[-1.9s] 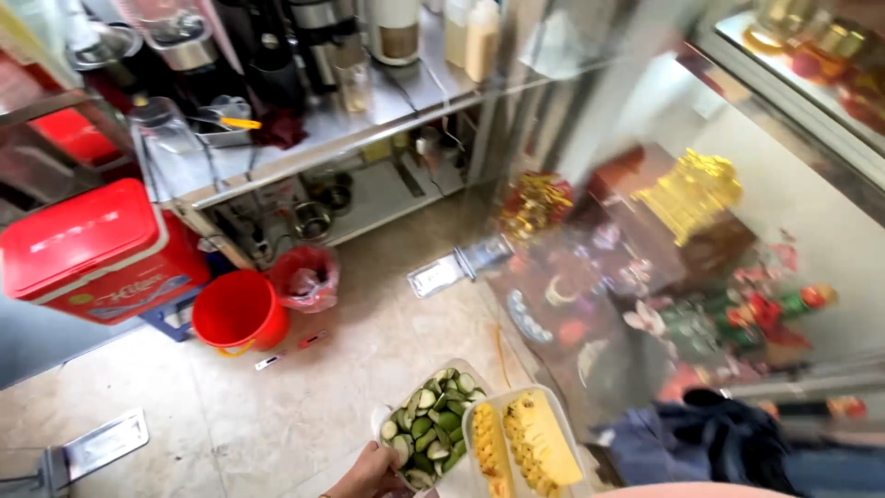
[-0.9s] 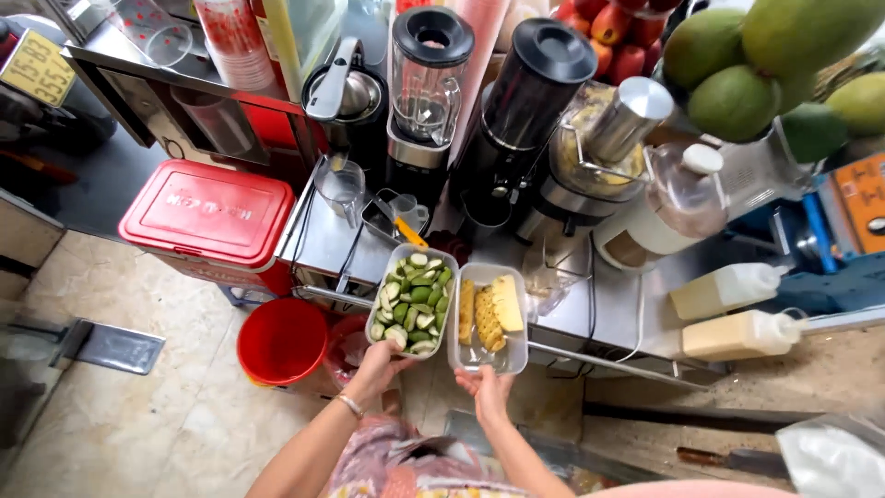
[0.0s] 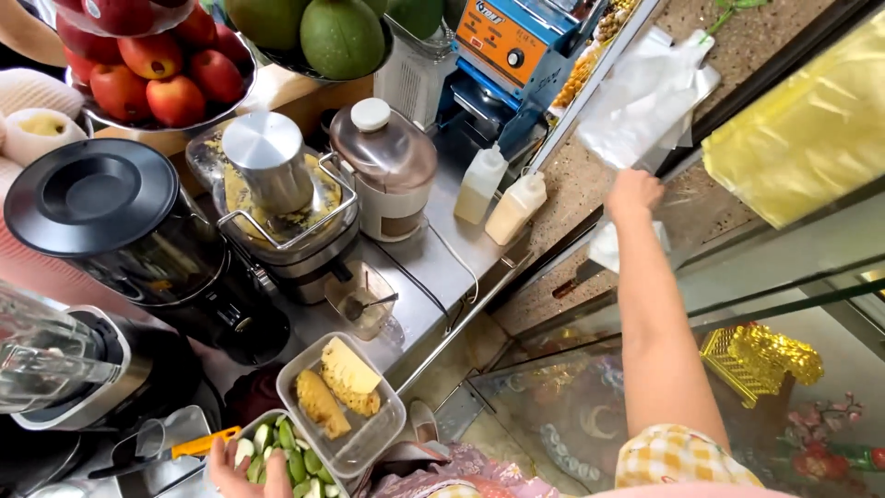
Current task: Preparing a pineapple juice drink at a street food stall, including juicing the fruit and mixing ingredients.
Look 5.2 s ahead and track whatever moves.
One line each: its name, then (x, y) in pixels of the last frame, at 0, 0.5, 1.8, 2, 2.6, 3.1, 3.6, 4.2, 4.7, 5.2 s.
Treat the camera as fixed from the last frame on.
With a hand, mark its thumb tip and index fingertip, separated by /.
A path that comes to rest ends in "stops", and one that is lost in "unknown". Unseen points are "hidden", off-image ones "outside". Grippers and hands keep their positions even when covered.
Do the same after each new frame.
plastic tub of green fruit slices: (283, 459) (259, 477) stops
clear plastic glove: hidden hidden hidden hidden hidden hidden (649, 215) (655, 181) (641, 151) (470, 327)
left hand: (275, 453)/(216, 444) (304, 438)/(269, 410) (304, 432)/(294, 404) (320, 410)/(313, 383) (590, 237)/(596, 216) (623, 219)/(627, 205) (641, 205)/(629, 205) (644, 157)/(641, 158) (589, 131)/(591, 128) (430, 284)/(437, 279)
right hand: (621, 190)/(626, 186) (641, 231)/(651, 219) (641, 196)/(666, 193) (653, 183)/(662, 181) (653, 206)/(653, 207) (628, 230)/(649, 227) (630, 242)/(672, 229) (605, 231)/(647, 226) (602, 218)/(659, 217) (661, 201)/(689, 192)

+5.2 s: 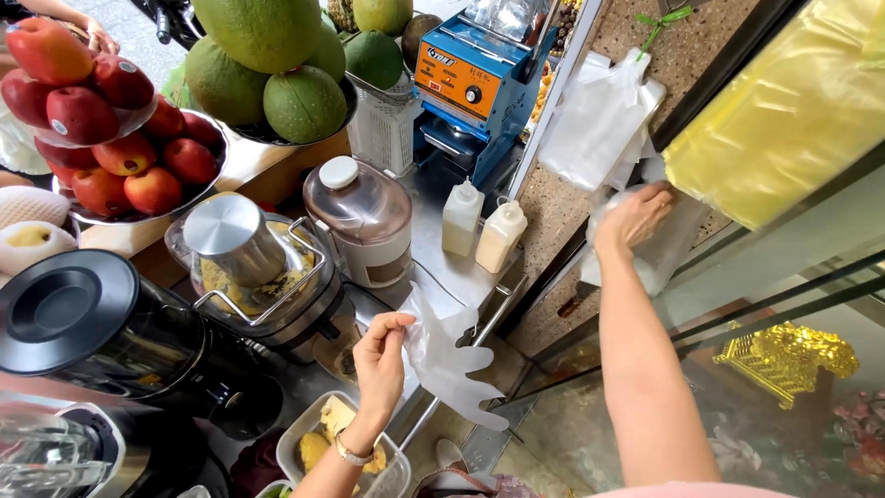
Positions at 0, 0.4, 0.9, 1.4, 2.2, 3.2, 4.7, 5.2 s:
clear plastic glove: (445, 362) (372, 380) (338, 411) (300, 399) outside (230, 465) hidden hidden
left hand: (400, 324)/(407, 318) (377, 399)/(353, 354) (334, 445)/(304, 402) (263, 470)/(269, 437) outside (249, 459)/(252, 415) (239, 434)/(251, 410) (237, 463)/(237, 449)
right hand: (633, 203)/(659, 189) (602, 259)/(617, 248) (347, 419)/(339, 398) (322, 351)/(303, 356) (238, 480)/(243, 473) outside (473, 380)/(468, 390) unknown

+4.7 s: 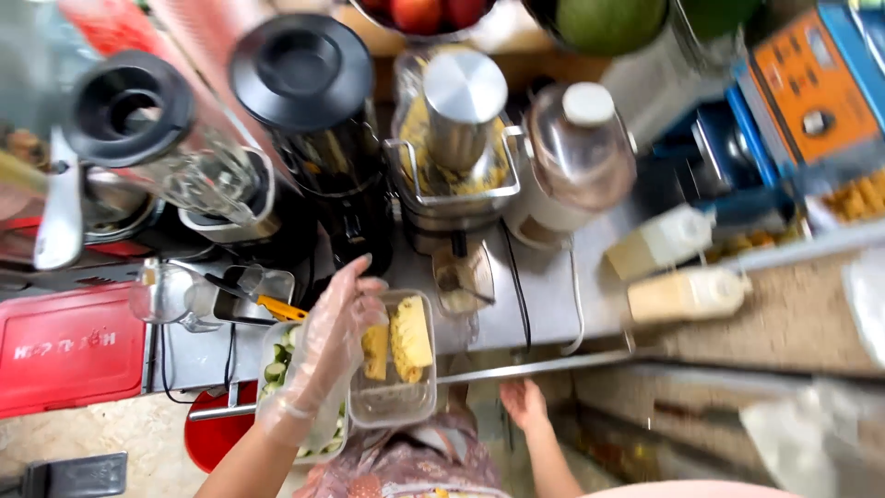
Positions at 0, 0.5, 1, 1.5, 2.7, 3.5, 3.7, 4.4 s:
black juicer pusher with silver cap: (465, 90) (465, 90) (465, 90) (465, 90) (465, 90) (465, 90) (465, 90) (464, 54)
wide pineapple wedge: (413, 332) (413, 332) (413, 332) (413, 332) (352, 342) (334, 340) (329, 339) (370, 246)
left hand: (344, 277)/(363, 263) (327, 293)/(332, 279) (325, 279)/(320, 267) (414, 343)/(387, 320) (359, 355)/(359, 308) (333, 338)/(337, 303) (331, 327)/(340, 307) (355, 233)/(410, 187)

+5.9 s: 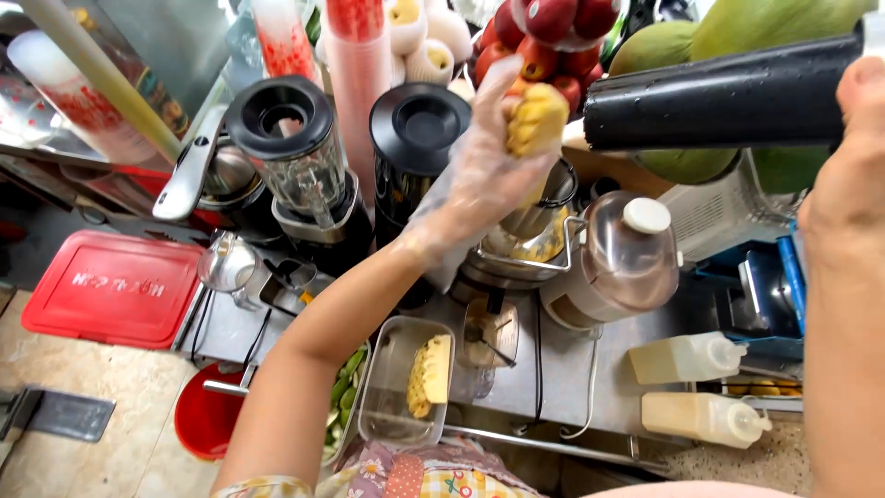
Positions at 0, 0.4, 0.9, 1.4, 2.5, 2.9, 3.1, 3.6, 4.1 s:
black juicer pusher with silver cap: (733, 101) (674, 126) (553, 157) (548, 179) (609, 143) (642, 124) (563, 150) (558, 182) (556, 176)
wide pineapple wedge: (436, 369) (436, 369) (436, 369) (444, 357) (535, 135) hidden hidden hidden hidden
left hand: (547, 160)/(512, 84) (545, 186)/(547, 159) (431, 318)/(427, 297) (455, 375)/(427, 336) (548, 160)/(542, 109) (521, 187)/(525, 150) (422, 247)/(420, 215) (344, 413)/(328, 363) (353, 400)/(349, 363)
right hand: (869, 85)/(842, 62) (755, 103)/(802, 44) (525, 177)/(552, 125) (522, 204)/(547, 153) unknown

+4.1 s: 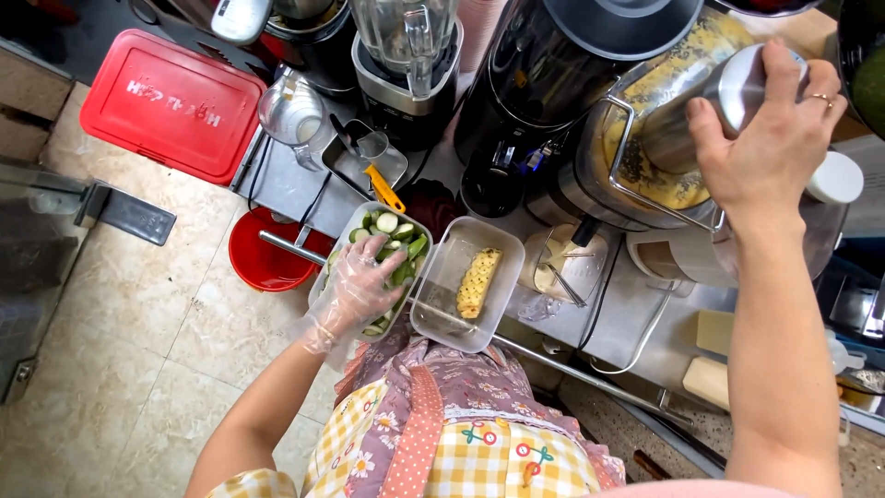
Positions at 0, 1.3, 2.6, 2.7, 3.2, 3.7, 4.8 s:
black juicer pusher with silver cap: (747, 90) (756, 82) outside outside (751, 83) (780, 102) (744, 89)
handful of green fruit slices: (371, 252) (361, 229) hidden hidden hidden hidden hidden
left hand: (402, 287)/(404, 251) (386, 236)/(387, 219) (755, 141)/outside (754, 135)/outside (619, 164)/(632, 92) (551, 182)/(507, 59) (397, 296)/(382, 251)
right hand: (710, 128)/(767, 72) (709, 101)/(790, 42) outside outside (679, 105)/(761, 43) (474, 277)/(484, 250) (690, 99)/(756, 46)

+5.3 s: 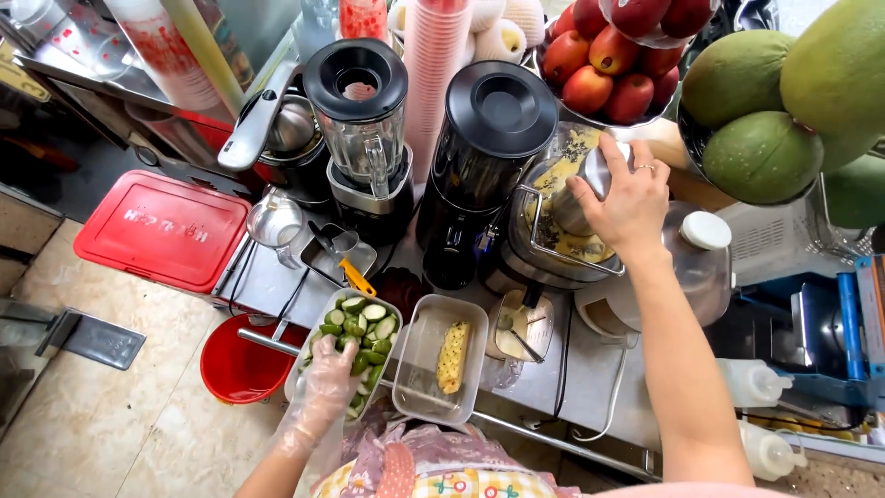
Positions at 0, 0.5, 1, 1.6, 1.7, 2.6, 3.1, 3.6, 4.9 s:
black juicer pusher with silver cap: (606, 166) (611, 164) (604, 170) (611, 169) (612, 166) (611, 168) (607, 168) (876, 79) (612, 157)
handful of green fruit slices: hidden hidden hidden hidden hidden (354, 325) (335, 317) (598, 172) hidden
left hand: (364, 366)/(351, 336) (347, 359)/(344, 333) (358, 338)/(359, 325) (376, 361)/(380, 317) (376, 361)/(380, 318) (373, 355)/(373, 333) (358, 320)/(355, 312) (615, 177)/(611, 166) (463, 345)/(457, 316)
right hand: (571, 178)/(606, 134) (570, 177)/(603, 134) (594, 192)/(619, 154) (602, 193)/(625, 153) (600, 192)/(624, 150) (600, 193)/(623, 152) (598, 194)/(623, 151) outside (586, 186)/(613, 144)

